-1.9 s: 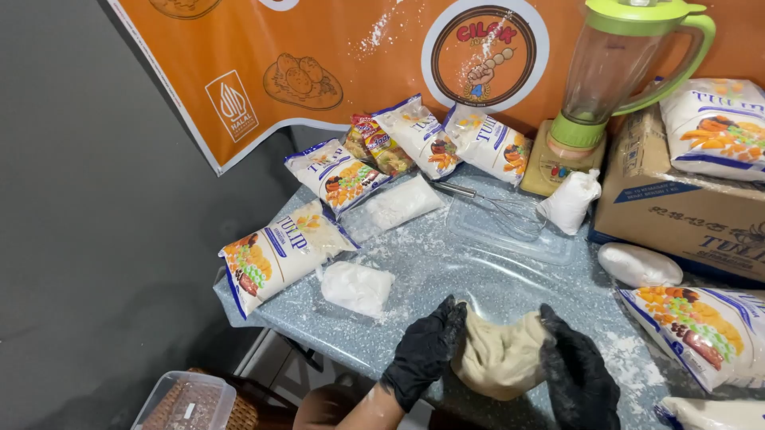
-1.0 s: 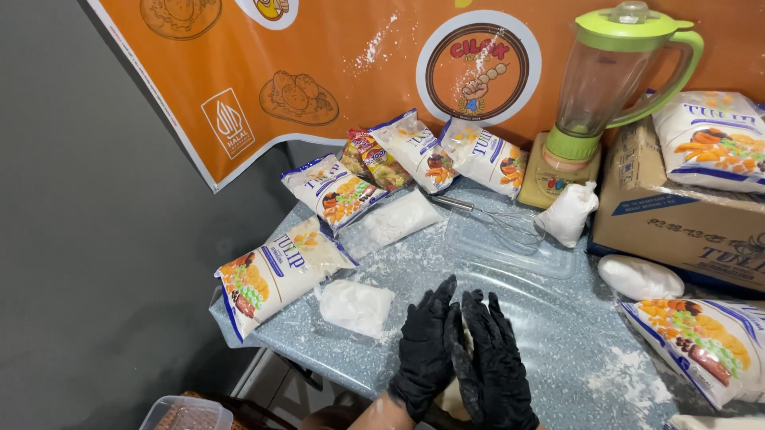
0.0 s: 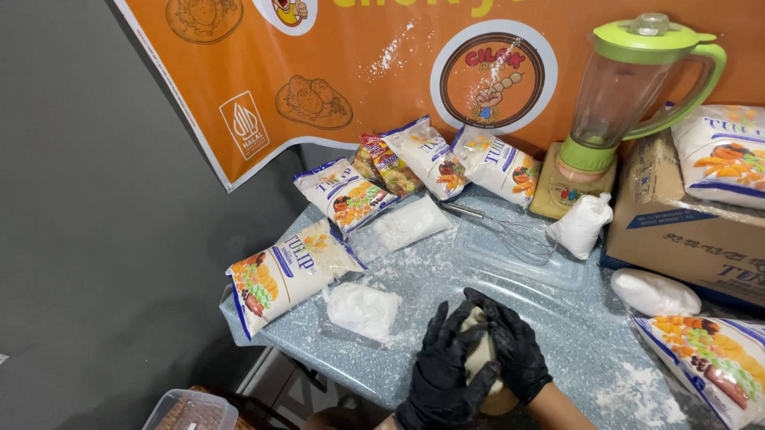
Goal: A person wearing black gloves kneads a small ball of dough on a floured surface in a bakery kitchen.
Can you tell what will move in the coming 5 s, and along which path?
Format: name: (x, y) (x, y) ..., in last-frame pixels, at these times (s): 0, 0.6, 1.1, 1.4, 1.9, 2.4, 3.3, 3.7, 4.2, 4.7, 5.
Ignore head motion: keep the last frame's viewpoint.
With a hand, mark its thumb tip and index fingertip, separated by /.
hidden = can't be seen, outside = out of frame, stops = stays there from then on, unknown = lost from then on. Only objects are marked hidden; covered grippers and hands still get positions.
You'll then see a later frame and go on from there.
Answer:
pale ball of dough: (484, 355) (508, 338) (491, 323) (511, 332) (506, 372) (469, 360) (501, 328) (491, 331) (509, 365) (497, 363) (536, 391)
left hand: (495, 368)/(487, 323) (523, 285)/(516, 299) (489, 257)/(483, 280) (505, 287)/(495, 304) (530, 323)/(518, 307) (454, 300)/(464, 322) (521, 295)/(512, 262) (506, 264)/(493, 289) (514, 321)/(521, 311) (499, 313)/(485, 295) (548, 363)/(541, 324)
right hand: (487, 322)/(474, 294) (529, 330)/(538, 298) (498, 269)/(509, 248) (522, 286)/(514, 271) (522, 375)/(525, 339) (467, 368)/(477, 322) (505, 300)/(506, 279) (514, 301)/(510, 306) (536, 315)/(546, 283) (526, 355)/(524, 321) (597, 347)/(583, 312)

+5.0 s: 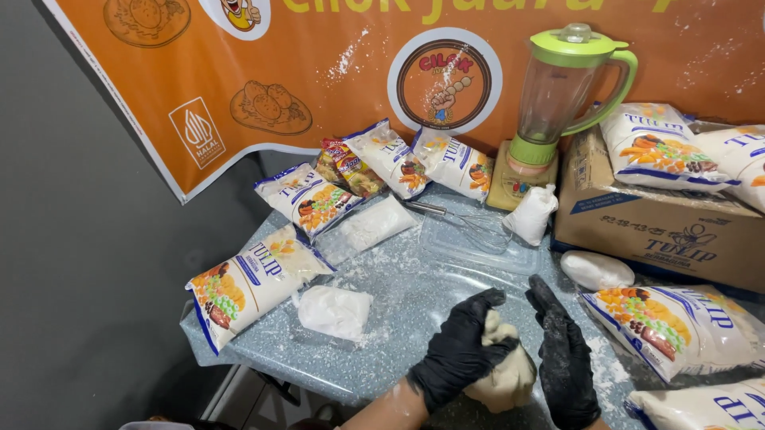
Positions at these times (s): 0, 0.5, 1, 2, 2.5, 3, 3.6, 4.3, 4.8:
pale ball of dough: (501, 365) (502, 347) (504, 330) (475, 340) (511, 371) (497, 350) (474, 328) (471, 307) (469, 299)

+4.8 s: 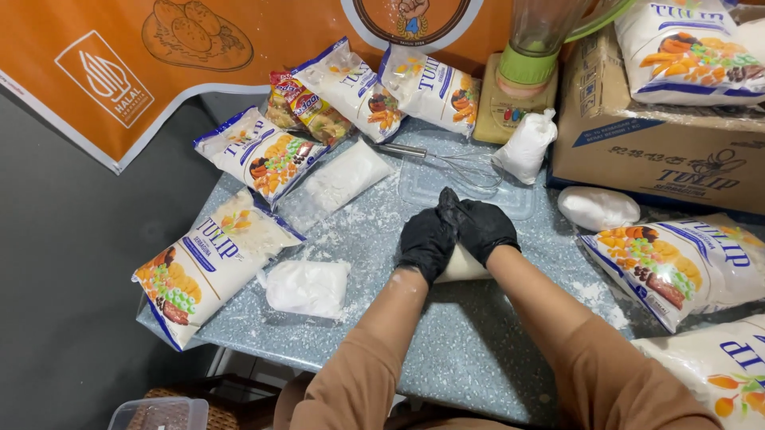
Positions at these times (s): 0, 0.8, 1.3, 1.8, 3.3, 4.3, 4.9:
pale ball of dough: (460, 258) (490, 285) (475, 337) (467, 315) (477, 283) (463, 304) (430, 291)
left hand: (456, 207)/(448, 220) (477, 271)/(477, 246) (520, 352)/(501, 300) (491, 308)/(472, 279) (451, 237)/(458, 226) (495, 339)/(474, 289) (407, 261)/(393, 236)
right hand: (447, 211)/(455, 208) (490, 188)/(457, 207) (475, 326)/(469, 300) (471, 313)/(474, 281) (493, 238)/(481, 225) (520, 334)/(501, 310) (416, 260)/(422, 236)

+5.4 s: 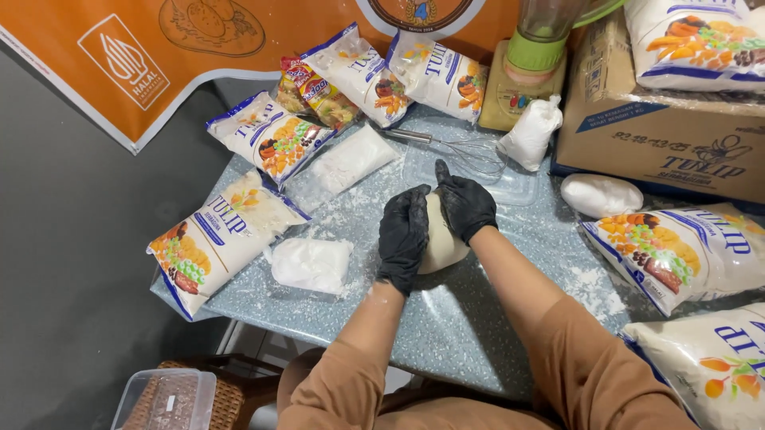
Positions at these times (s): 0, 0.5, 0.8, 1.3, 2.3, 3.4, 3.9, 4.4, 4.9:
pale ball of dough: (439, 236) (444, 240) (445, 251) (417, 245) (463, 290) (449, 265) (448, 274) (460, 320) (473, 313)
left hand: (420, 194)/(423, 186) (412, 218)/(419, 210) (414, 236)/(420, 225) (485, 252)/(480, 244) (448, 284)/(446, 254) (449, 209)/(433, 228) (442, 221)/(436, 236) (448, 317)/(440, 317) (478, 312)/(472, 271)
right hand: (437, 188)/(440, 189) (529, 149)/(466, 149) (563, 165)/(488, 125) (555, 184)/(492, 144) (462, 287)/(465, 290) (455, 202)/(458, 218) (460, 212)/(466, 228) (493, 277)/(475, 253) (480, 306)/(474, 268)

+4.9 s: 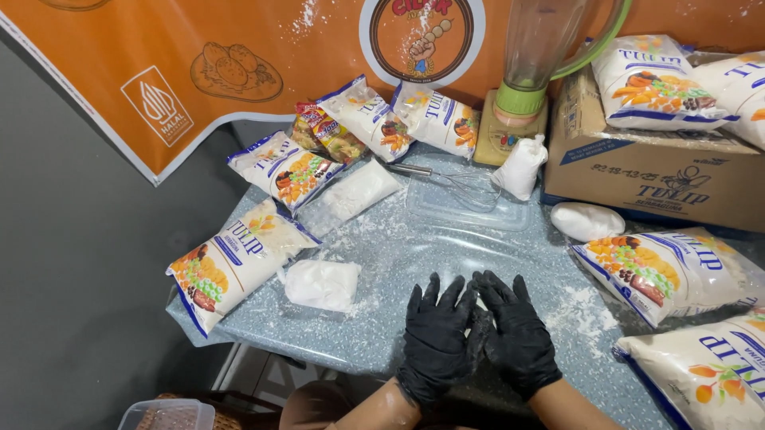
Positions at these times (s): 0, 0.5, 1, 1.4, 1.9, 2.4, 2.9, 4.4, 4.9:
pale ball of dough: (475, 320) (454, 290) (456, 293) (440, 289) (443, 277) (521, 304) (493, 291) (475, 279) (468, 293)
left hand: (479, 317)/(472, 280) (438, 237)/(438, 263) (437, 246)/(432, 249) (417, 265)/(405, 244) (391, 276)/(388, 253) (523, 335)/(528, 291) (522, 294)/(511, 304) (458, 222)/(467, 240) (461, 243)/(456, 238)
right hand: (480, 316)/(474, 280) (460, 243)/(471, 259) (472, 244)/(477, 252) (436, 305)/(455, 236) (435, 305)/(431, 262) (535, 325)/(519, 287) (531, 291)/(514, 261) (481, 233)/(481, 228) (473, 251)/(476, 251)

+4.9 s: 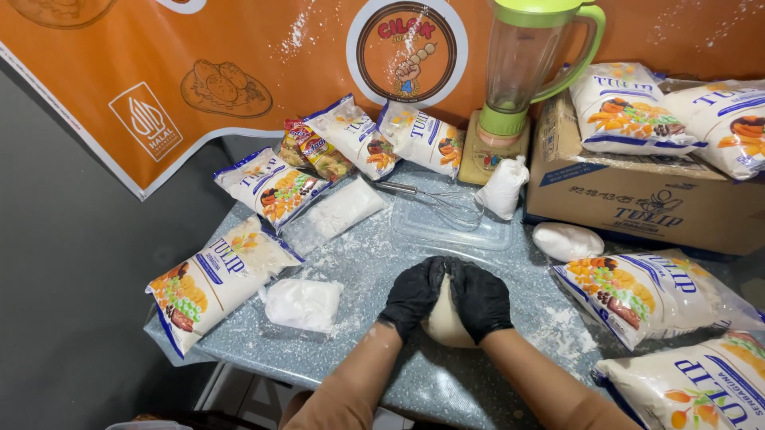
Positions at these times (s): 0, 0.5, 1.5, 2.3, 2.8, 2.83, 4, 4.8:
pale ball of dough: (448, 313) (448, 342) (417, 306) (477, 341) (471, 349) (467, 347) (449, 313) (457, 297)
left hand: (442, 263)/(438, 257) (430, 350)/(422, 302) (370, 282)/(367, 260) (482, 348)/(475, 305) (487, 302)/(476, 315) (483, 294)/(469, 310) (446, 294)/(435, 279) (464, 315)/(439, 272)
right hand: (453, 271)/(457, 270) (462, 339)/(467, 296) (405, 268)/(396, 260) (512, 311)/(503, 300) (480, 346)/(494, 312) (477, 342)/(488, 310) (442, 274)/(437, 269) (488, 240)/(466, 263)

